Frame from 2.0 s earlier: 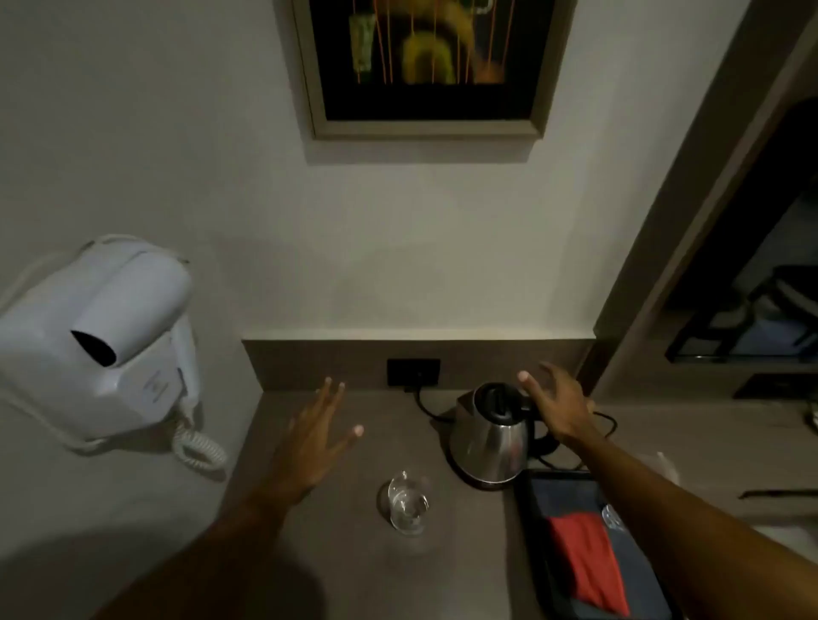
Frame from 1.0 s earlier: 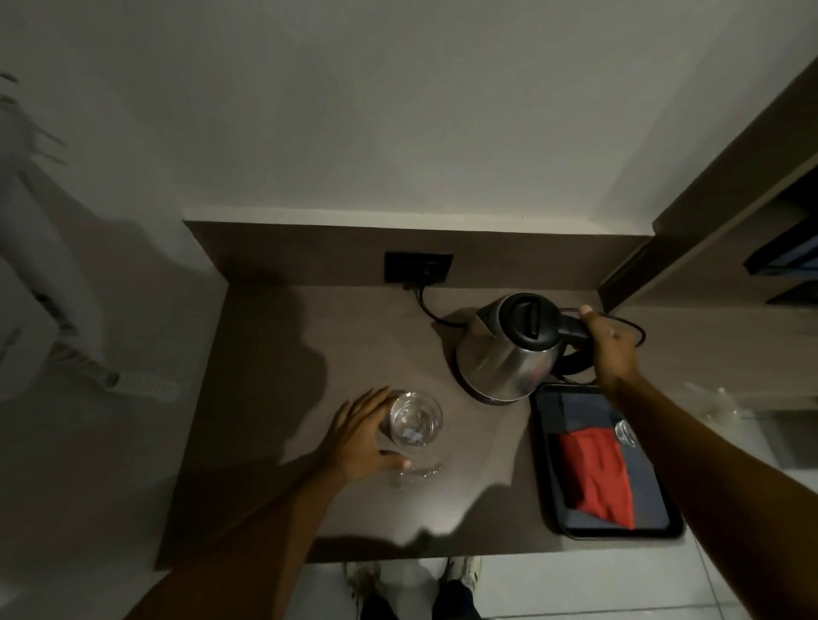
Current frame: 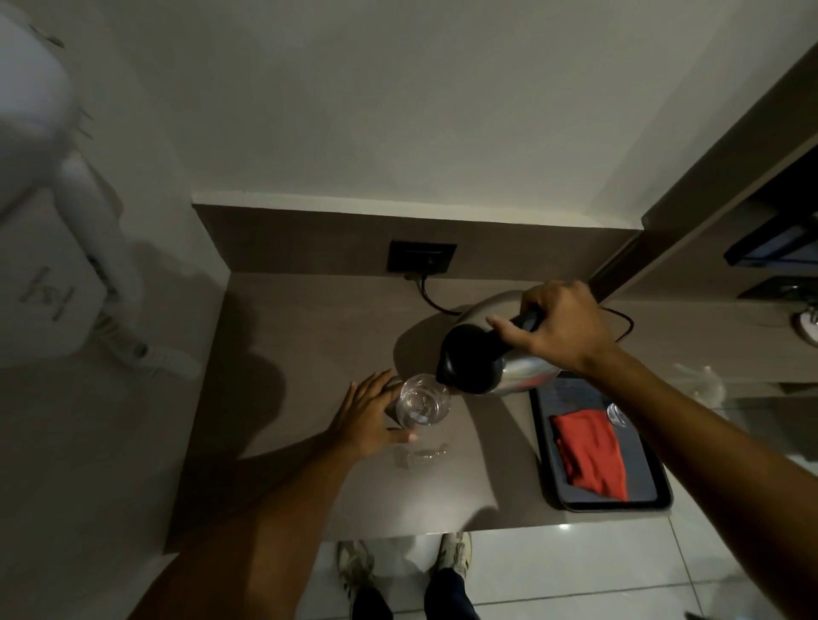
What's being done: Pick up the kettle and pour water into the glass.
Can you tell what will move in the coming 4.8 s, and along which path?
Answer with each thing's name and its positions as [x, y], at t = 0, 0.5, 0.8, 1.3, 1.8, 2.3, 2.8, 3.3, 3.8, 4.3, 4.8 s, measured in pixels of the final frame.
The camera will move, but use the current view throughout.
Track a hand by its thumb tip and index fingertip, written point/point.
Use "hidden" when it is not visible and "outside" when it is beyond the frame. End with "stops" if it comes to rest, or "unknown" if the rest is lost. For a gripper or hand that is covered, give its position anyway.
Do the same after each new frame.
stainless steel electric kettle: [501, 348] [494, 352] [496, 353] [499, 353] [507, 358] [510, 360] [507, 361] [503, 364] [500, 363] [512, 343] [518, 327]
right hand: [491, 315]/[532, 329] [468, 327]/[517, 335] [467, 328]/[517, 336] [467, 325]/[519, 334] [475, 314]/[528, 326] [472, 315]/[528, 324] [466, 311]/[522, 322] [464, 316]/[518, 328] [488, 312]/[528, 335] [580, 302]/[566, 328] [597, 305]/[585, 330]

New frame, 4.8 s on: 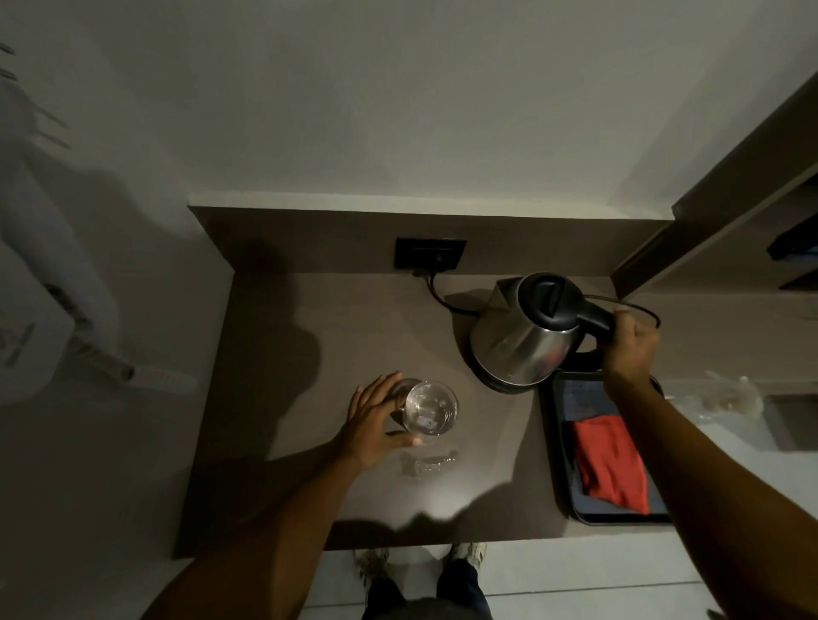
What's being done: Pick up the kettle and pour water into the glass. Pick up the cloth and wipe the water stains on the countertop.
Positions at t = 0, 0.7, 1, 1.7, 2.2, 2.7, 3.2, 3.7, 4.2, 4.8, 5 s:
red cloth: [611, 461] [611, 461] [604, 449] [495, 433] [470, 444] [413, 477] [355, 448] [440, 488] [478, 443] [376, 478] [370, 467]
left hand: [421, 440]/[410, 388] [421, 440]/[407, 386] [419, 439]/[405, 385] [328, 472]/[312, 423] stops
right hand: [618, 308]/[605, 335] [602, 393]/[626, 375] [579, 464]/[611, 430] [478, 447]/[498, 408] [450, 470]/[470, 435] [384, 535]/[407, 475] [342, 477]/[343, 435] [441, 533]/[429, 480] [456, 468]/[475, 433] [362, 524]/[365, 471] [355, 504]/[359, 456]

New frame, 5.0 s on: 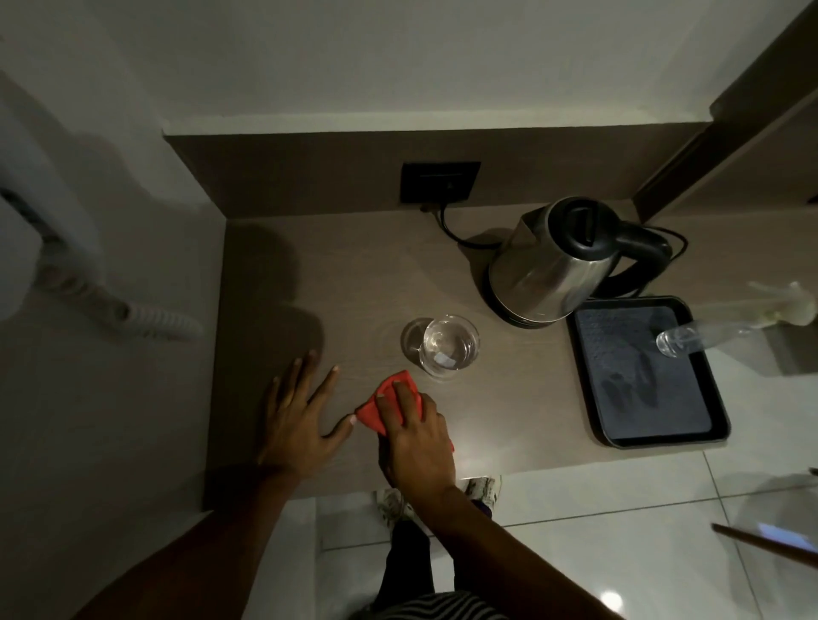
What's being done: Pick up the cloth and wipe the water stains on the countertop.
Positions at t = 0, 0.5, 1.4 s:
red cloth: [396, 408] [478, 415] [622, 373]
right hand: [383, 445]/[383, 399] [481, 460]/[470, 410] [590, 381]/[621, 353]

